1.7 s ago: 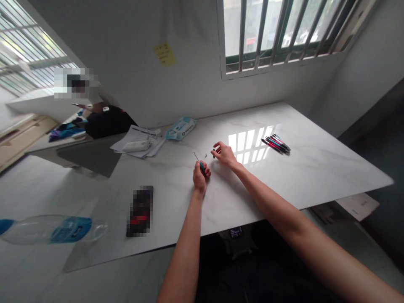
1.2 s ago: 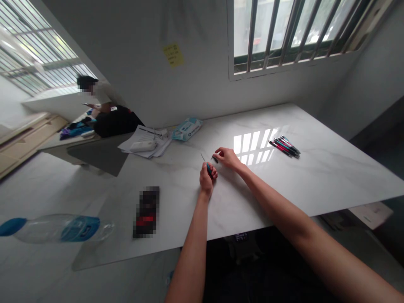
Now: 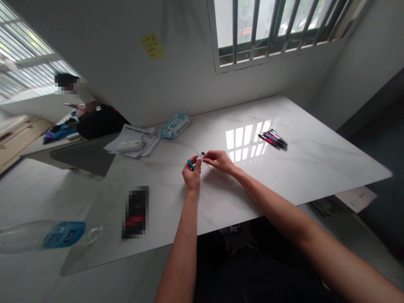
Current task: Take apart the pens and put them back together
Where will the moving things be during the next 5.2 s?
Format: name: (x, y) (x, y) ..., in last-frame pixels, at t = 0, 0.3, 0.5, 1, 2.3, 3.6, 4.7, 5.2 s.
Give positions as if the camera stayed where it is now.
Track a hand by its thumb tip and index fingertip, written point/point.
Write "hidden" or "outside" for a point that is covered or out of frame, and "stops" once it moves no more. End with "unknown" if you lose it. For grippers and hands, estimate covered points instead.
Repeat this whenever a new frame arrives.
teal pen barrel: (191, 165) (188, 166) (181, 166) (193, 159) (193, 162) (190, 152) (212, 148) (212, 148)
left hand: (201, 159)/(197, 157) (197, 158)/(195, 159) (191, 159)/(188, 160) (197, 160)/(198, 159) (198, 162)/(196, 161) (192, 152)/(196, 149) (206, 153)/(204, 152) (208, 155)/(205, 154)
right hand: (203, 160)/(204, 160) (202, 165)/(201, 166) (206, 164)/(205, 164) (214, 158)/(211, 158) (211, 161)/(206, 159) (199, 162)/(200, 160) (208, 148)/(209, 146) (210, 146)/(210, 146)

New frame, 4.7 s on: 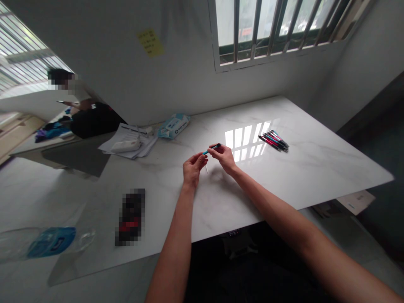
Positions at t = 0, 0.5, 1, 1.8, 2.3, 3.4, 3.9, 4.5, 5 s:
teal pen barrel: (211, 149) (211, 149) (211, 157) (212, 156) (208, 157) (206, 160) stops
left hand: (205, 155)/(203, 154) (207, 156)/(204, 155) (195, 158)/(192, 158) (198, 163)/(199, 162) (199, 162)/(199, 161) (195, 165)/(197, 159) (195, 165)/(196, 159) (192, 163)/(192, 156) (189, 162)/(191, 155)
right hand: (207, 149)/(209, 148) (210, 147)/(209, 147) (212, 160)/(209, 157) (212, 159)/(209, 158) (209, 160)/(205, 158) unknown

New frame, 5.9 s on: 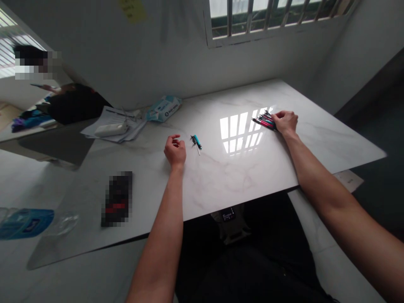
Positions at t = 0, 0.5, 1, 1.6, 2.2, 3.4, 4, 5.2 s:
black and silver pen: hidden (246, 103) (212, 130) (182, 130) (208, 139) (203, 135) (200, 133) hidden
black rubber pen grip: hidden (243, 115) (215, 118) (173, 123) (211, 136) (205, 132) (201, 130) hidden
left hand: (180, 143)/(180, 137) (184, 138)/(186, 132) (201, 136)/(201, 130) (180, 125)/(189, 127) (210, 138)/(211, 145) (204, 134)/(204, 146) (200, 129)/(201, 144) unknown
right hand: (273, 115)/(275, 116) (242, 96)/(244, 89) (209, 120)/(215, 121) (203, 126)/(213, 136) (206, 123)/(222, 136) (204, 127)/(204, 129) (212, 125)/(210, 125) (219, 137)/(215, 136)

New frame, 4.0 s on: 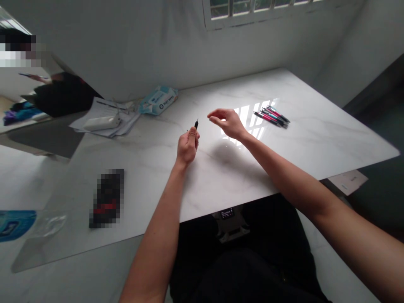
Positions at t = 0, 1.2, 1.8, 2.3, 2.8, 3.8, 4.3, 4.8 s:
black and silver pen: (195, 128) hidden (176, 118) (176, 118) (179, 119) (184, 119) stops
black rubber pen grip: (196, 125) hidden (177, 115) (178, 115) (180, 116) (186, 116) stops
right hand: (209, 119)/(207, 119) (217, 133)/(213, 131) (209, 126)/(206, 127) (208, 129)/(207, 128) (202, 145)/(199, 144) (195, 149)/(193, 150) (193, 151)/(191, 150) (191, 151)/(188, 152)

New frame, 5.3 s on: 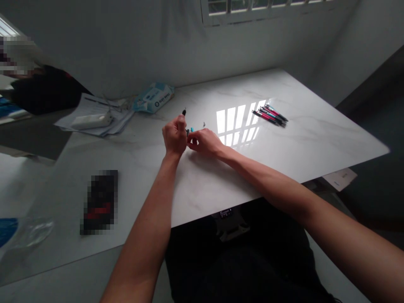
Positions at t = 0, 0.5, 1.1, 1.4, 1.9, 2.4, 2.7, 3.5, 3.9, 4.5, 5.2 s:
black and silver pen: (183, 115) (173, 113) (173, 121) (172, 134) (178, 138) (180, 140) (179, 133) (197, 127) (211, 118) (212, 125) (210, 121)
black rubber pen grip: (184, 112) (174, 111) (174, 118) (175, 131) (181, 136) (184, 137) (182, 130) (199, 123) (213, 115) (212, 121) (210, 115)
left hand: (182, 114)/(185, 130) (171, 112)/(177, 129) (175, 119)/(173, 135) (180, 143)/(175, 146) (187, 152)/(183, 151) (190, 153)/(184, 150) (191, 142)/(184, 143) (206, 131)/(199, 134) (216, 117)/(215, 125) unknown
right hand: (191, 144)/(188, 145) (204, 132)/(202, 133) (197, 139)/(194, 139) (197, 138)/(193, 138) (197, 139)/(192, 137) (198, 139)/(191, 137) (195, 137)/(191, 135) (193, 110)/(206, 124) (208, 102)/(218, 114) (209, 112)/(214, 116) (210, 123)/(205, 109)

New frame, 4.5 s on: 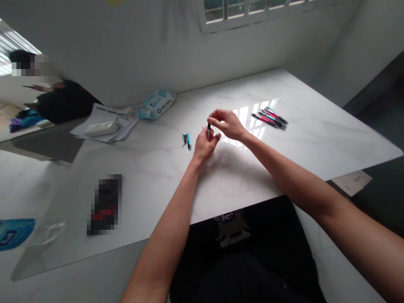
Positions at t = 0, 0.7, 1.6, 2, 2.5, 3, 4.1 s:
black rubber pen grip: (209, 126) (207, 121) (206, 121) (205, 121) (205, 120) (206, 120) (220, 124)
right hand: (205, 118)/(211, 122) (206, 129)/(201, 115) (204, 129)/(201, 116) (204, 129)/(200, 116) (205, 127)/(201, 113) (203, 126)/(201, 114) (219, 127)/(217, 121)

